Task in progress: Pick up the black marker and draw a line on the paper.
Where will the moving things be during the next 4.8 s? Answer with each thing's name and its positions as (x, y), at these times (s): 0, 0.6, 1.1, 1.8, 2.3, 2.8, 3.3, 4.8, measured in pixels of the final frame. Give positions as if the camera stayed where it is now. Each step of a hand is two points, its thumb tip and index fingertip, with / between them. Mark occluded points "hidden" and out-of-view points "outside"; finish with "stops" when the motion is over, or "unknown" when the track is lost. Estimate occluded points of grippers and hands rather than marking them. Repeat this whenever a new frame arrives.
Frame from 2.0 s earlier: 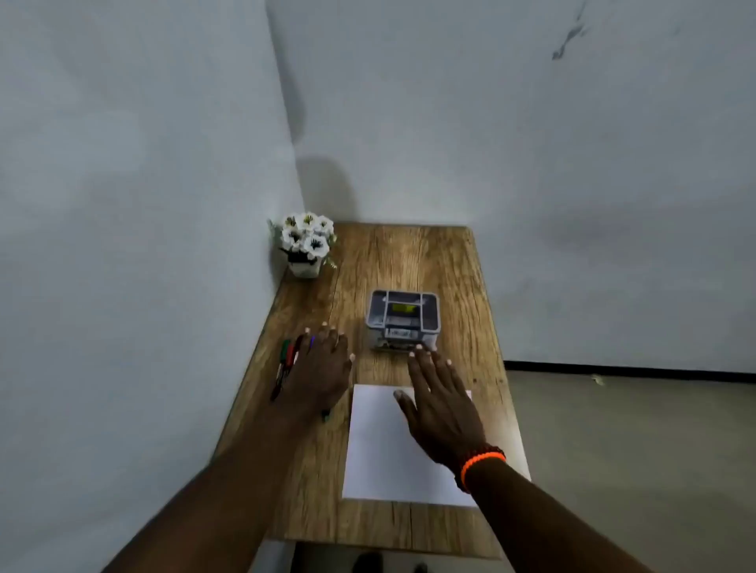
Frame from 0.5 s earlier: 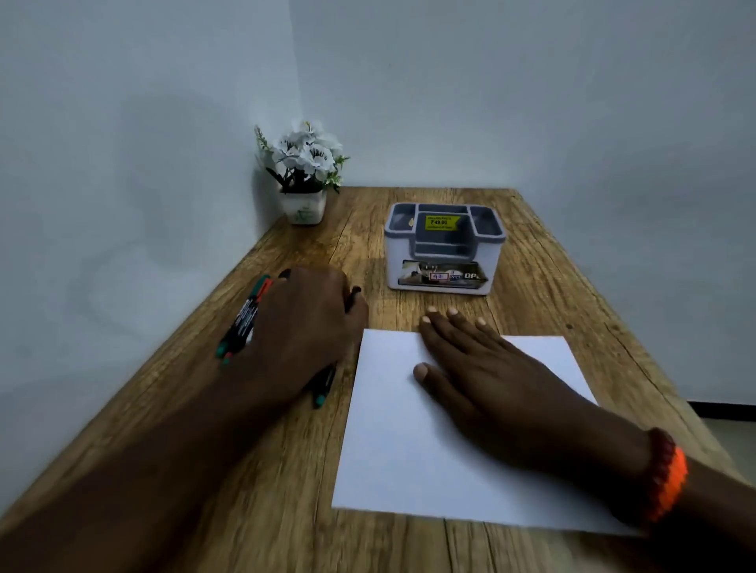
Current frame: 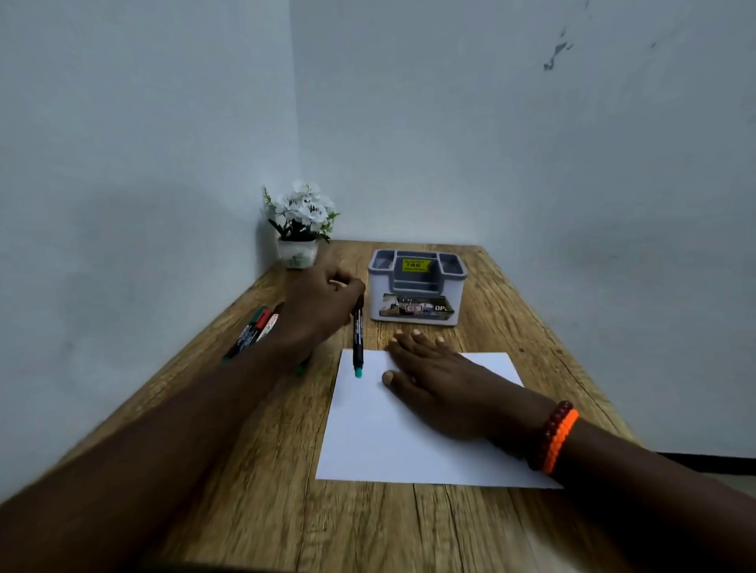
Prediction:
black marker: (358, 334) (382, 298) (419, 346) (397, 299) (383, 310) stops
left hand: (360, 281)/(360, 287) (369, 280)/(366, 281) (340, 266)/(345, 266) (339, 344)/(322, 335) (343, 371)/(328, 351) (341, 370)/(337, 345) (341, 371)/(338, 345) (344, 372)/(348, 351)
right hand: (389, 373)/(390, 335) (383, 286)/(372, 301) (384, 307)/(392, 299) (365, 300)/(361, 316) (356, 328)/(364, 343) (353, 329)/(357, 339) (355, 329)/(360, 338) (354, 326)/(364, 333)

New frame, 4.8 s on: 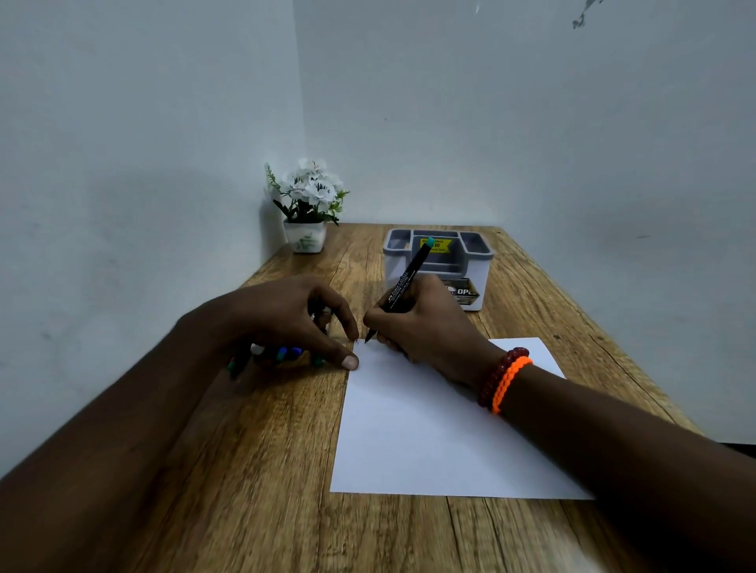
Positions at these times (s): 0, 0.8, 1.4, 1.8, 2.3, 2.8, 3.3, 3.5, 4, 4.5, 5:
black marker: (400, 288) (408, 287) (408, 293) (409, 293) (411, 292) (413, 291) (415, 290) (417, 290) (427, 302) (421, 296) (423, 292)
right hand: (368, 312)/(379, 319) (379, 305)/(385, 317) (370, 314)/(385, 321) (370, 312)/(389, 322) (371, 311)/(395, 322) (372, 311)/(394, 323) (376, 309)/(398, 320) (378, 312)/(403, 325) (388, 307)/(392, 324) (385, 316)/(394, 334) (384, 313)/(398, 328)

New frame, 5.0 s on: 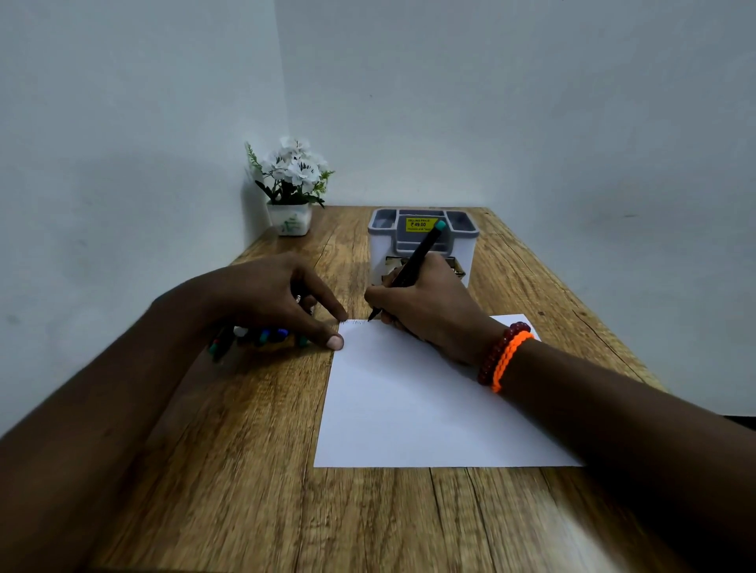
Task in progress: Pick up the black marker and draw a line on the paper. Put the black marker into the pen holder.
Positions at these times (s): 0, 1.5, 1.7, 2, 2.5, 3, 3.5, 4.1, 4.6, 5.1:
black marker: (409, 271) (411, 268) (415, 266) (452, 236) (438, 252) (449, 239) (434, 241) (422, 250) (401, 240) (397, 260)
left hand: (344, 341)/(355, 318) (345, 341)/(353, 319) (344, 342)/(352, 320) (344, 330)/(349, 308) (339, 218)/(353, 210) (344, 226)/(343, 222) (350, 239)/(347, 232) (364, 256)/(362, 243) (346, 246)/(350, 236) (336, 220)/(337, 230)
right hand: (370, 292)/(384, 307) (373, 288)/(392, 305) (379, 285)/(398, 301) (413, 252)/(416, 261) (414, 245)/(407, 253) (434, 234)/(426, 237) (424, 236)/(416, 238) (402, 245)/(400, 247) (419, 227)/(413, 237) (399, 271)/(390, 209)

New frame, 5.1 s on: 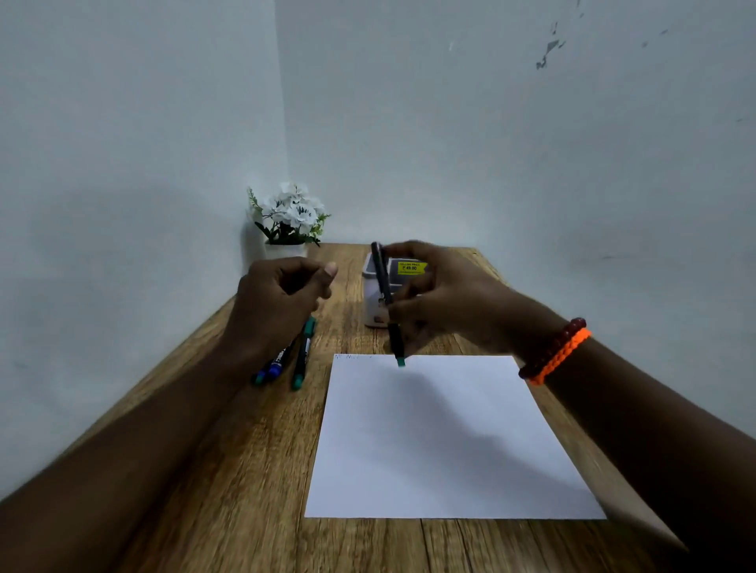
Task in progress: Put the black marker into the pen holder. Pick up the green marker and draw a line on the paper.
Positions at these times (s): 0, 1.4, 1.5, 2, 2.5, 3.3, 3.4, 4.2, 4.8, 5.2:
black marker: (389, 304) (372, 263) stops
green marker: (304, 353) (304, 353) (304, 353) (307, 356) (328, 303) (380, 306) (381, 307) (419, 308) (428, 320) (422, 318)
left hand: (332, 267)/(332, 276) (321, 318)/(310, 313) (326, 324)/(311, 321) (331, 327)/(303, 330) (332, 267)/(331, 292) (357, 277)/(360, 293) (356, 281)/(361, 295) (339, 299)/(348, 309) (361, 371)/(363, 360) (366, 374)/(362, 364)
right hand: (391, 317)/(383, 257) (373, 217)/(385, 187) (386, 222)/(396, 200) (378, 319)/(383, 323) (373, 295)/(372, 301) (377, 296)/(367, 311) (376, 295)/(367, 311) (409, 294)/(377, 279) (391, 315)/(384, 328) (384, 333)/(394, 341)

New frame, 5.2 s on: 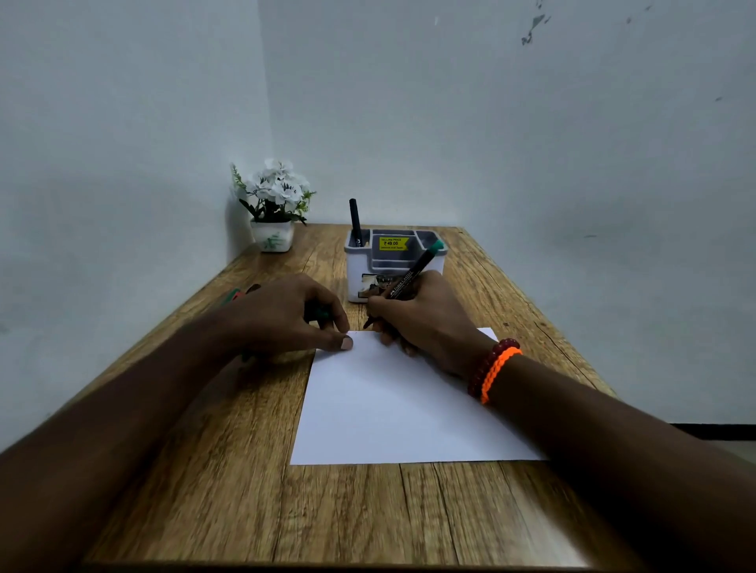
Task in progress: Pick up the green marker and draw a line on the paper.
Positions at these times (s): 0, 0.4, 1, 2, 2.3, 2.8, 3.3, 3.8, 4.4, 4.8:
right hand: (369, 302)/(379, 312) (372, 304)/(381, 320) (371, 307)/(382, 321) (380, 296)/(386, 311) (368, 300)/(380, 312) (370, 303)/(383, 312) (371, 301)/(385, 310) (376, 300)/(392, 310) (375, 297)/(383, 285) (380, 298)/(386, 288)

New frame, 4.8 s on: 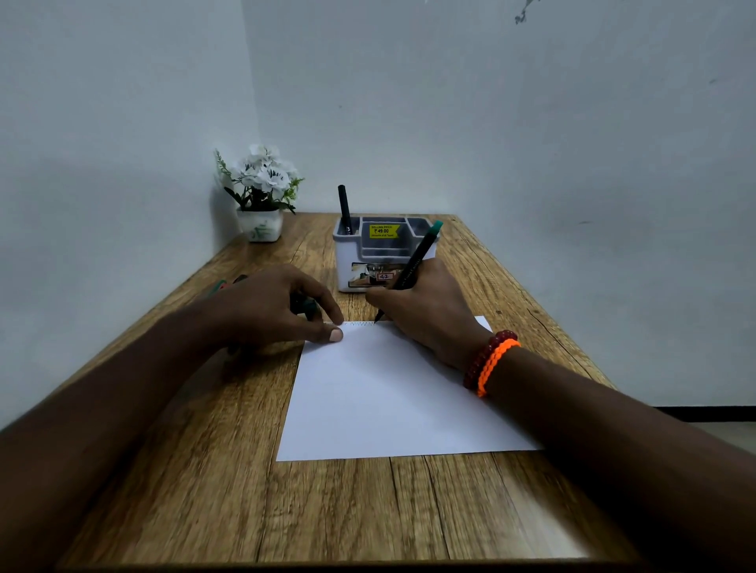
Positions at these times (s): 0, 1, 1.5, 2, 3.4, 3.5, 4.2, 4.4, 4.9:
green marker: (409, 271) (415, 271) (418, 271) (420, 270) (428, 268) (428, 269) (432, 267) (441, 257) (429, 250)
left hand: (342, 333)/(344, 322) (343, 333)/(344, 321) (343, 335)/(344, 324) (343, 335)/(344, 321) (341, 335)/(343, 322) (341, 335)/(342, 321) (342, 334)/(343, 323) (338, 328)/(343, 307) (328, 250)/(342, 240)
right hand: (369, 287)/(376, 277) (374, 288)/(378, 277) (375, 286)/(378, 275) (377, 284)/(381, 267) (390, 289)/(399, 287) (390, 289)/(404, 291) (394, 286)/(400, 277) (402, 272)/(409, 284) (412, 244)/(394, 256)

